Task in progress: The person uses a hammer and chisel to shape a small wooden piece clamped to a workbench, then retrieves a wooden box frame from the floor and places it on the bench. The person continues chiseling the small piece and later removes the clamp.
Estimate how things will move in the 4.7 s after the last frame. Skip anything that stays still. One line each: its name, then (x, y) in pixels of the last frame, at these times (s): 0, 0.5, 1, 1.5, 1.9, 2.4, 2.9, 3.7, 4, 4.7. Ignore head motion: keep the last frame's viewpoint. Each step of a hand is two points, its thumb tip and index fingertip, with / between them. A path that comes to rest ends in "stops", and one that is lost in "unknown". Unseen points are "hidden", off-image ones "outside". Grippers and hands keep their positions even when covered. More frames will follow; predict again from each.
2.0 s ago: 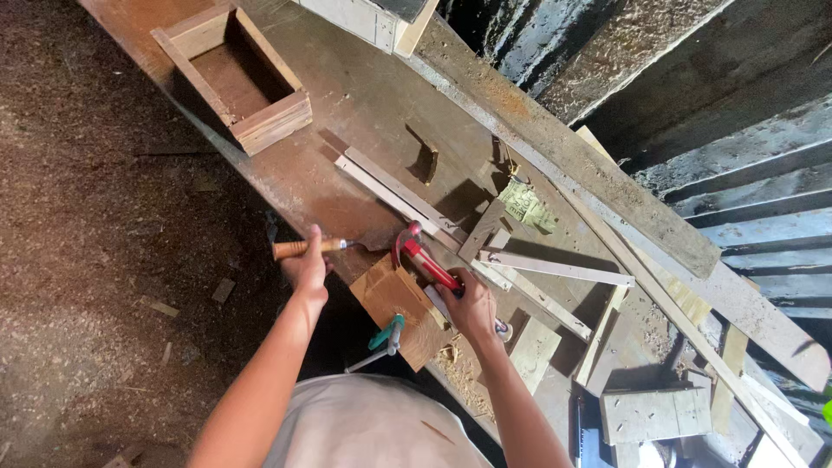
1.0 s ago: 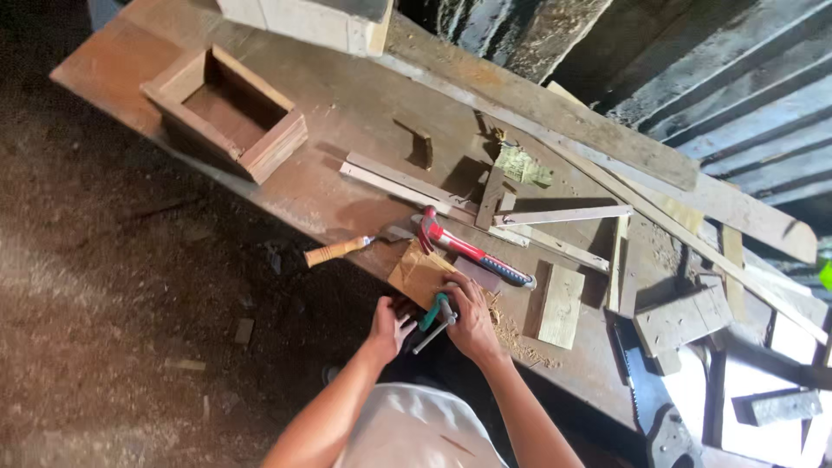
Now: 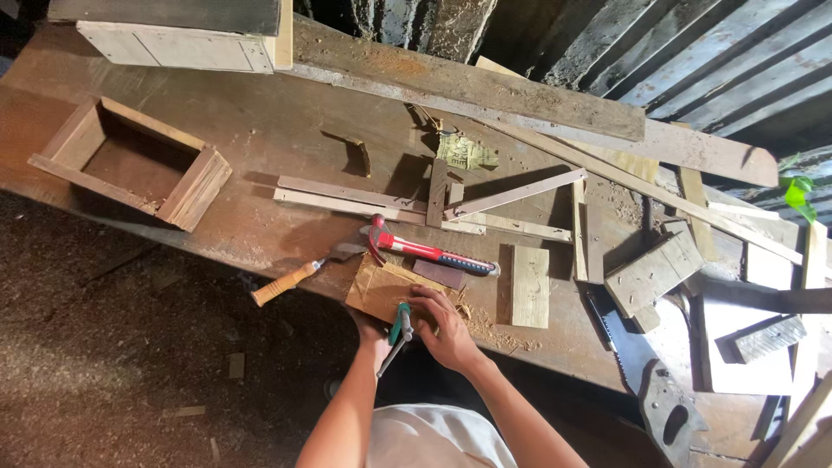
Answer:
left hand: (337, 294)/(372, 272) (378, 322)/(379, 329) (399, 321)/(388, 284) (399, 320)/(399, 283) (401, 321)/(398, 285) (399, 321)/(399, 285) (398, 315)/(401, 286) (406, 312)/(400, 286) (403, 309)/(403, 289) (402, 310)/(397, 284)
right hand: (422, 325)/(409, 301) (377, 372)/(411, 312) (385, 339)/(397, 305) (388, 340)/(397, 307) (432, 340)/(397, 307) (422, 285)/(424, 242) (411, 340)/(382, 326) (412, 318)/(410, 293) (405, 318)/(405, 303) (403, 317)/(401, 295)

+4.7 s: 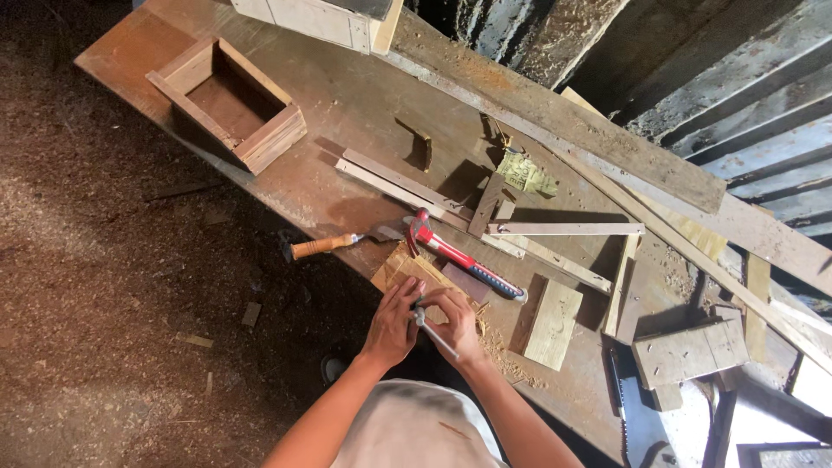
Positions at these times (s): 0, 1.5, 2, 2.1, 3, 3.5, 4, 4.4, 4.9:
small chiseled wooden piece: (420, 279) (420, 279) (420, 279) (420, 279) (409, 288) (408, 283) (407, 286) stops
left hand: (416, 313)/(419, 286) (379, 297)/(400, 289) (399, 296)/(417, 293) (395, 296)/(414, 291) (355, 287)/(394, 271) (355, 285)/(395, 273) (356, 284)/(397, 272) (356, 284)/(397, 271) (356, 289)/(390, 273)
right hand: (415, 320)/(419, 298) (423, 320)/(417, 309) (426, 313)/(421, 301) (427, 311)/(422, 301) (413, 304)/(428, 269) (417, 299)/(424, 266) stops

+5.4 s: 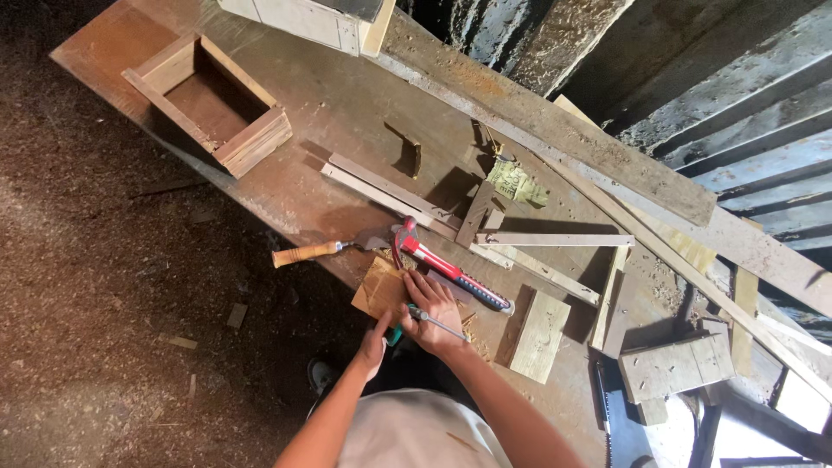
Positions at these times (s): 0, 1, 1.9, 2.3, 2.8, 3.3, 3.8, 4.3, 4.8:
left hand: (385, 310)/(396, 303) (387, 305)/(397, 300) (382, 303)/(391, 293) (384, 303)/(397, 294) (377, 295)/(393, 294) (378, 292)/(393, 291) (377, 295)/(391, 291) (375, 295)/(391, 293) (386, 301)/(393, 296)
right hand: (403, 307)/(408, 272) (417, 323)/(422, 288) (409, 351)/(416, 290) (396, 354)/(420, 283) (381, 342)/(406, 276) (373, 333)/(405, 270) (380, 341)/(405, 276) stops

